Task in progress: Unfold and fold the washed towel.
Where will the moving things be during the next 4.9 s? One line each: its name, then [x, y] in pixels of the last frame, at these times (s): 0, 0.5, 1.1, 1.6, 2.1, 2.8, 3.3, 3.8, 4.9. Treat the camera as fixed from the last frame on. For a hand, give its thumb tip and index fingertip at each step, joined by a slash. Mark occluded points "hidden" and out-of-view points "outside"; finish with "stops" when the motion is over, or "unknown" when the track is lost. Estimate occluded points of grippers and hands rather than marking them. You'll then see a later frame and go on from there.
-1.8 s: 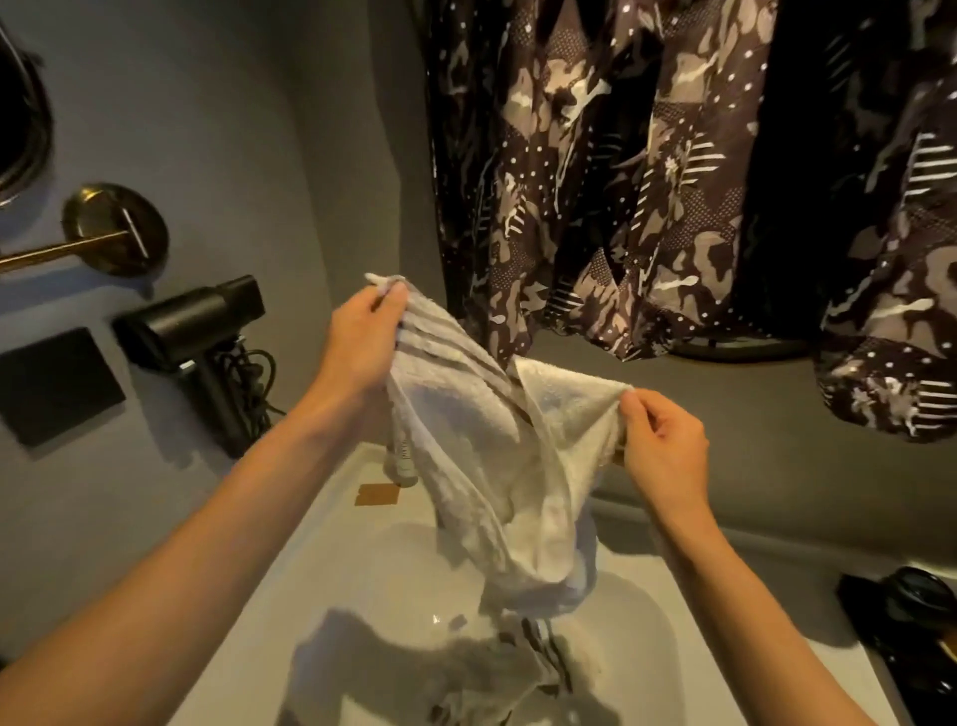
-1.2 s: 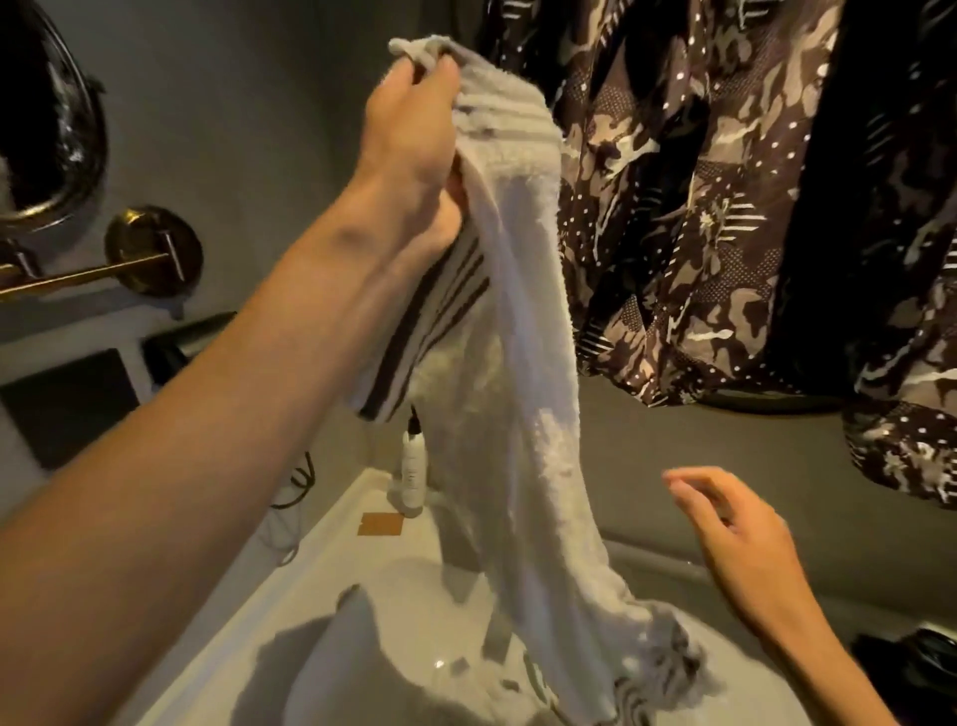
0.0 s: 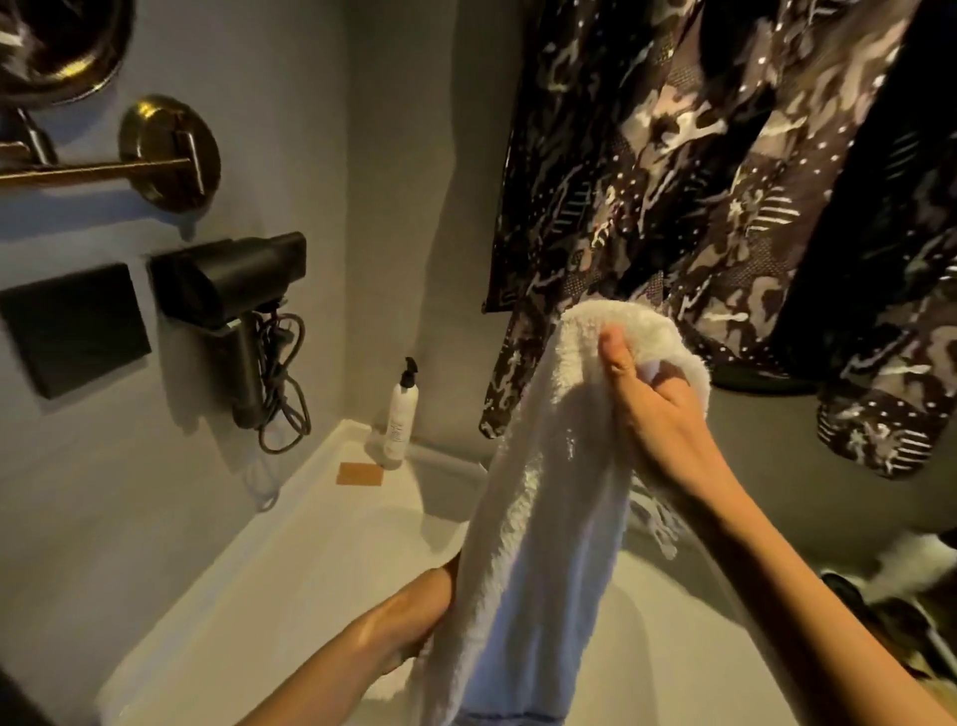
large white towel with gray stripes: [546, 509] [569, 513] [569, 518] [592, 583] [566, 473] [532, 575] [568, 512] [524, 514] [578, 556]
left hand: [496, 533]/[515, 542] [479, 392]/[495, 407] [435, 422]/[441, 431] [460, 500]/[459, 485] [400, 339]/[411, 320] [425, 398]/[412, 420] [583, 415]/[570, 380] [555, 364]/[590, 340] [537, 494]/[568, 511]
right hand: [604, 326]/[614, 416] [647, 387]/[632, 410] [718, 365]/[714, 378] [727, 415]/[715, 420] [829, 362]/[821, 378] [688, 459]/[734, 487] [619, 420]/[574, 406] [566, 501]/[557, 490] [624, 444]/[600, 443]

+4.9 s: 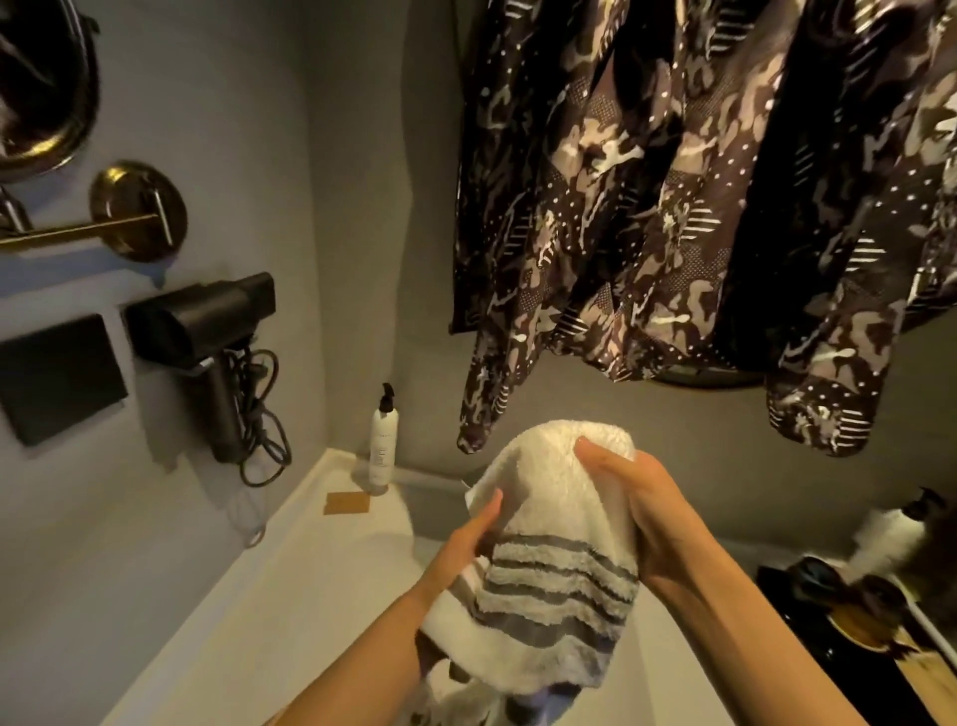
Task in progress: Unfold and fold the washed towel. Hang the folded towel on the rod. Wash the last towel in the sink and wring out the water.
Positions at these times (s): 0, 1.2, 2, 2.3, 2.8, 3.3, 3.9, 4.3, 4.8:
large white towel with gray stripes: [546, 554] outside outside outside outside outside outside outside outside
left hand: [505, 499]/[538, 514] outside outside outside outside outside outside outside outside
right hand: [576, 443]/[558, 445] outside outside outside outside outside outside outside outside

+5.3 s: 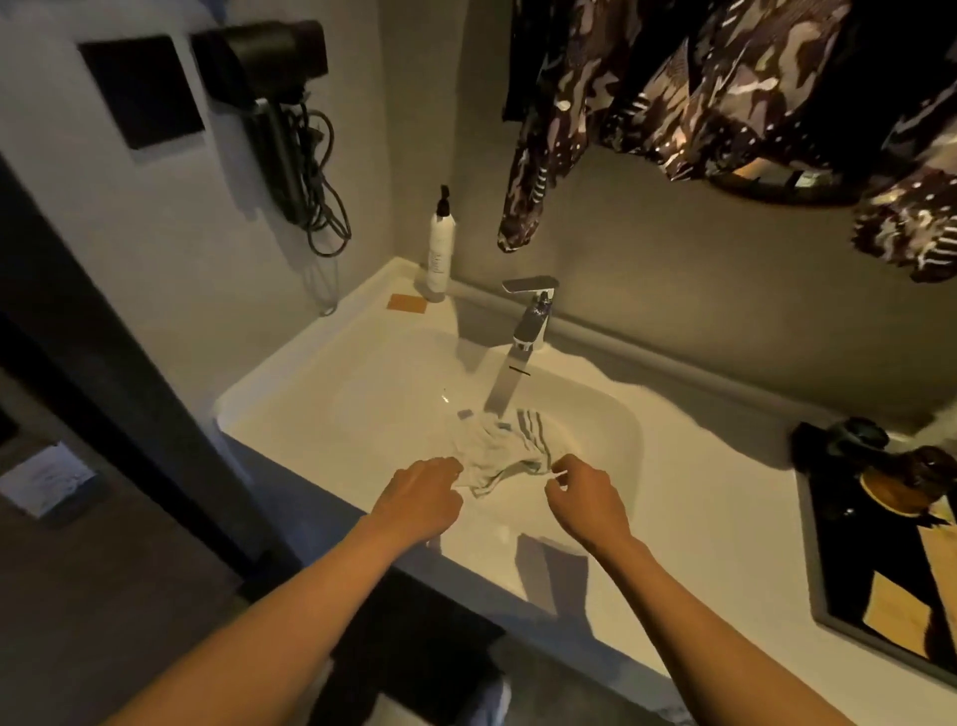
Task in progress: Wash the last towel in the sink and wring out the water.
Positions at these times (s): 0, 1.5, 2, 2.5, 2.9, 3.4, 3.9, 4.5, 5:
small white towel with gray stripes: [490, 454] [486, 376] [452, 418] [451, 399] [445, 415] [453, 417] [474, 384] [451, 437] [499, 387]
left hand: [450, 489]/[461, 467] [474, 322]/[495, 353] [467, 386]/[475, 382] [480, 387]/[474, 381] [459, 403]/[456, 403] [480, 356]/[479, 370] [503, 352]/[491, 350] [463, 408]/[461, 402] [491, 359]/[490, 378]
right hand: [555, 483]/[551, 472] [461, 373]/[461, 375] unknown

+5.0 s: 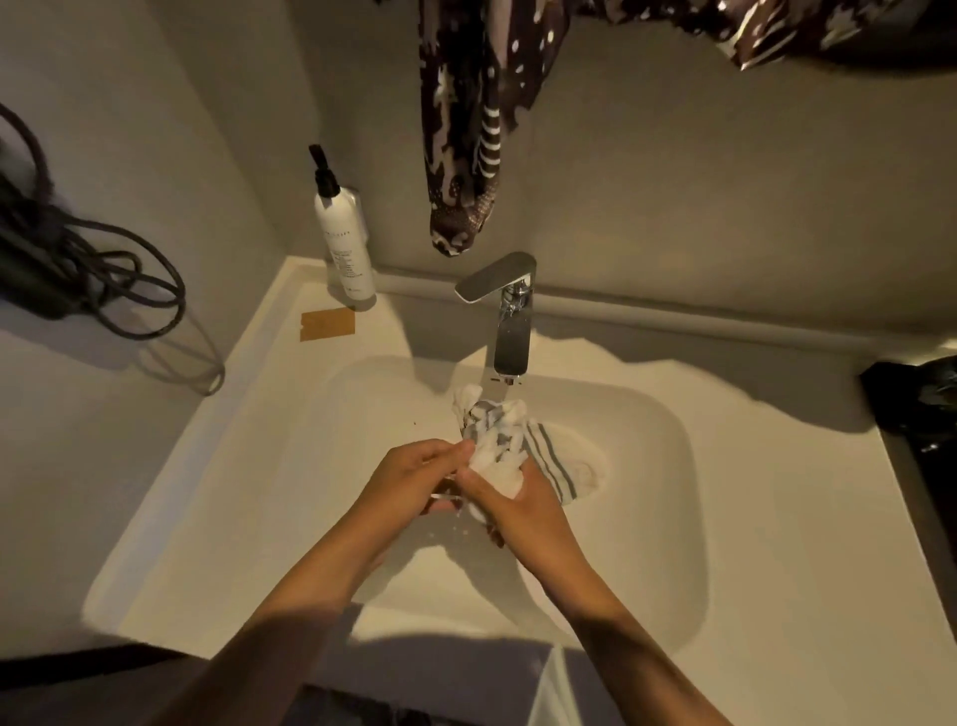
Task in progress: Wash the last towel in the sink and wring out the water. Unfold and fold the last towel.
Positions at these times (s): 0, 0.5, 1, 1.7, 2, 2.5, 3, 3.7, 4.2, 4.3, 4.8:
small white towel with gray stripes: [493, 446] [463, 376] [443, 348] [409, 333] [434, 371] [447, 403] [492, 444] [539, 460] [477, 411] [477, 406] [527, 323]
left hand: [476, 441]/[481, 459] [434, 334]/[450, 355] [436, 261]/[414, 302] outside/[415, 95] [353, 129]/[336, 204] [500, 104]/[525, 161] [376, 261]/[404, 304] [436, 383]/[522, 437] [395, 359]/[398, 356] [392, 364]/[394, 356] [317, 261]/[334, 258]
right hand: [460, 463]/[467, 442] [559, 362]/[521, 374] [462, 355]/[484, 338] [430, 320]/[465, 196] [478, 309]/[457, 324] [524, 365]/[535, 364] [453, 288]/[427, 277] [562, 322]/[534, 332] [629, 379]/[609, 372] [681, 343]/[669, 364] [762, 285]/[738, 274]

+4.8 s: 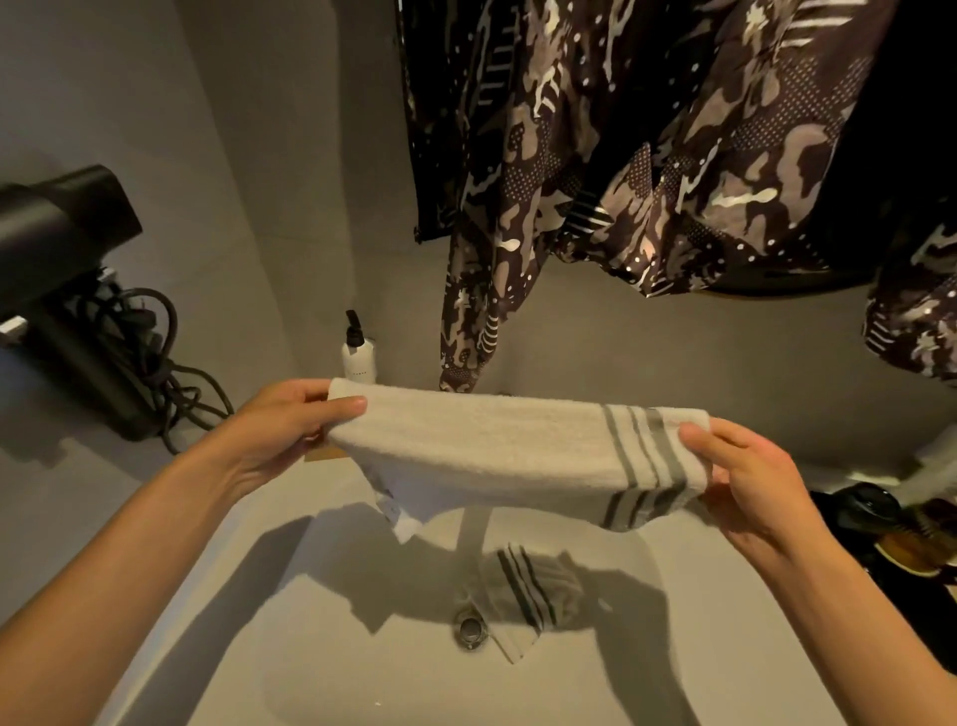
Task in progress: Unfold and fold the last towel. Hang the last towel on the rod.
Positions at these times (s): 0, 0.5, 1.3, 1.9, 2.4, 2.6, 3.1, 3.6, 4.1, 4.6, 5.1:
small white towel with gray stripes: [516, 457] [521, 476] [526, 502] [544, 504] [596, 499] [613, 542] outside outside outside outside outside
left hand: [366, 407]/[374, 403] [402, 383]/[376, 355] [426, 428]/[404, 436] [543, 474]/[555, 441] [532, 410]/[532, 408] [520, 464]/[522, 465] outside outside outside outside outside
right hand: [677, 434]/[661, 426] [696, 446]/[713, 454] [661, 439]/[680, 457] [588, 492]/[596, 460] [649, 439]/[621, 454] [676, 468]/[621, 479] outside outside outside outside outside

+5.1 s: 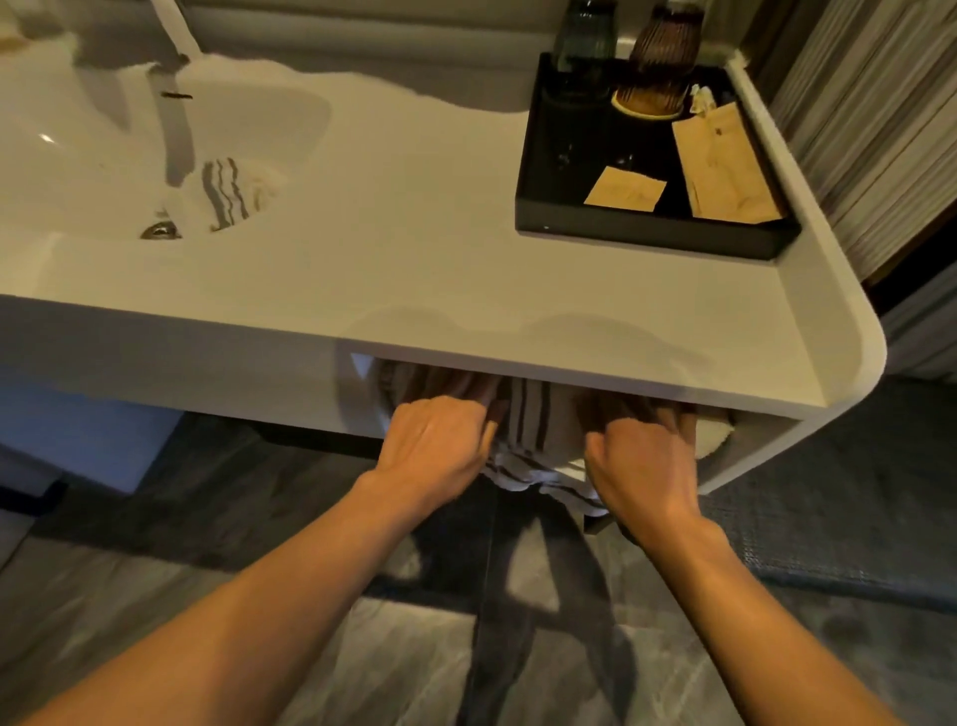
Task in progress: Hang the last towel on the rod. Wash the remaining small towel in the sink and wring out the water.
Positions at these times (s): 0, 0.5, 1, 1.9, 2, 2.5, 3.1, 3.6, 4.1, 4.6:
small white towel with gray stripes: [227, 193] [227, 193] [227, 193] [212, 188] [223, 205] [66, 131] outside [49, 60] [86, 198] outside
left hand: [494, 415]/[469, 430] [437, 510]/[445, 445] outside outside/[28, 174] [7, 181]/[40, 185] outside/[62, 100] outside [64, 6]/[54, 1] [86, 168]/[94, 186] outside
right hand: [598, 436]/[603, 478] [613, 536]/[626, 486] [135, 198]/[200, 130] [183, 191]/[225, 164] [192, 215]/[230, 183] [13, 69]/[12, 63] [13, 14]/outside outside [33, 197]/[50, 196] unknown

